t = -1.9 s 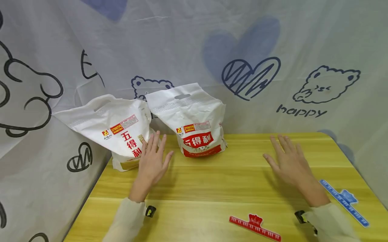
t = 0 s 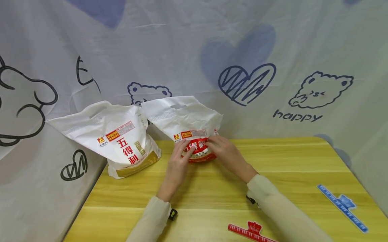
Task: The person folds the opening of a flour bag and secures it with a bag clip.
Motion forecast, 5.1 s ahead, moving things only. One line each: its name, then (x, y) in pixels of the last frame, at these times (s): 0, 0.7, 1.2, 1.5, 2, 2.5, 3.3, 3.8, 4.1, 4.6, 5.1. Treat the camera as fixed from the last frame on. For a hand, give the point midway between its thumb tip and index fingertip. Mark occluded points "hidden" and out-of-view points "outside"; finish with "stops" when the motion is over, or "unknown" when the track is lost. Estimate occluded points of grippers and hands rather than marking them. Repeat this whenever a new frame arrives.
white flour bag with red label: (191, 130) (190, 130) (190, 130) (190, 133) (193, 139) (202, 146) (214, 157) (213, 156) (214, 155) stops
left hand: (189, 150) (191, 149) (191, 150) (191, 151) (193, 158) (202, 166) (212, 180) (212, 181) (211, 179) (211, 160) (215, 123)
right hand: (207, 146) (206, 148) (206, 150) (206, 151) (210, 156) (220, 167) (230, 182) (231, 185) (232, 183) (249, 158) (249, 142)

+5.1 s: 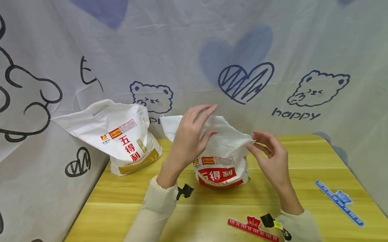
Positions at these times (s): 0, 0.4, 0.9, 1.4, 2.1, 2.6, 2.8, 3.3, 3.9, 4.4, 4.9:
left hand: (215, 120) (210, 126) (205, 131) (205, 133) (203, 136) (195, 134) (193, 134) (195, 135) (194, 138) stops
right hand: (247, 138) (244, 143) (244, 148) (241, 146) (239, 146) (240, 145) (240, 145) (240, 145) (245, 148) (251, 169) (242, 204)

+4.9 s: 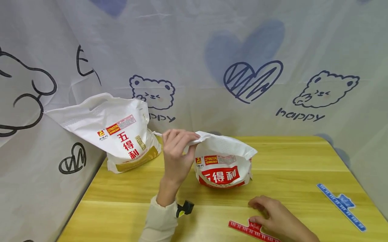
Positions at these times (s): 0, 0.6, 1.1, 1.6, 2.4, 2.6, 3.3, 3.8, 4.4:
red bag clip: (253, 230) (255, 226) (255, 223) (258, 221) (265, 212) (268, 208) (278, 181) (287, 167) (288, 155)
right hand: (244, 206) (247, 216) (247, 210) (248, 208) (257, 202) (259, 198) (270, 175) (281, 160) (283, 147)

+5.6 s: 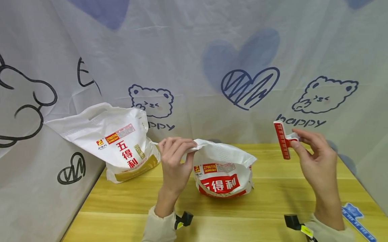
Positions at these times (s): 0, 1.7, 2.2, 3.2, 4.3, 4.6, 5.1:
red bag clip: (284, 140) (267, 141) (263, 143) (248, 141) (232, 151) (229, 151) (226, 151)
right hand: (287, 136) (273, 139) (269, 142) (253, 137) (235, 145) (232, 146) (230, 146)

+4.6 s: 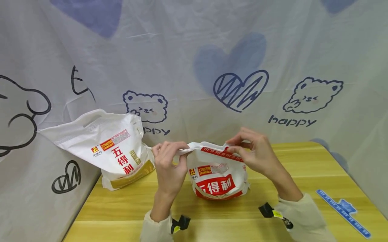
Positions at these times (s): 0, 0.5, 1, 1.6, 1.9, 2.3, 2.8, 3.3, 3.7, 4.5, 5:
white flour bag with red label: (215, 170) (215, 170) (214, 169) (214, 168) (214, 167) (213, 165) (213, 165) (213, 165) (212, 165) (216, 161) (231, 151)
left hand: (188, 147) (189, 143) (191, 139) (193, 135) (193, 136) (191, 143) (203, 174) (207, 184) (209, 185) (215, 179) (229, 170)
right hand: (226, 147) (224, 147) (224, 147) (225, 142) (225, 142) (235, 146) (233, 171) (226, 187) (227, 185) (232, 178) (245, 169)

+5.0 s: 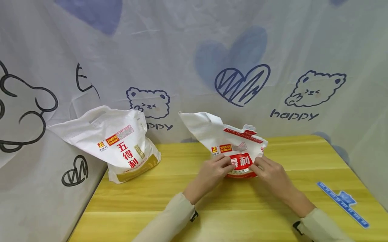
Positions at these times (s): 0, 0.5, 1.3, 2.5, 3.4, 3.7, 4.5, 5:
white flour bag with red label: (233, 146) (257, 137) (277, 130) (281, 128) (278, 127) stops
left hand: (230, 164) (252, 156) (270, 148) (272, 150) (226, 148) (197, 146) (133, 153) (119, 155)
right hand: (246, 163) (270, 159) (288, 150) (294, 151) (265, 140) (245, 143) (190, 151) (157, 153)

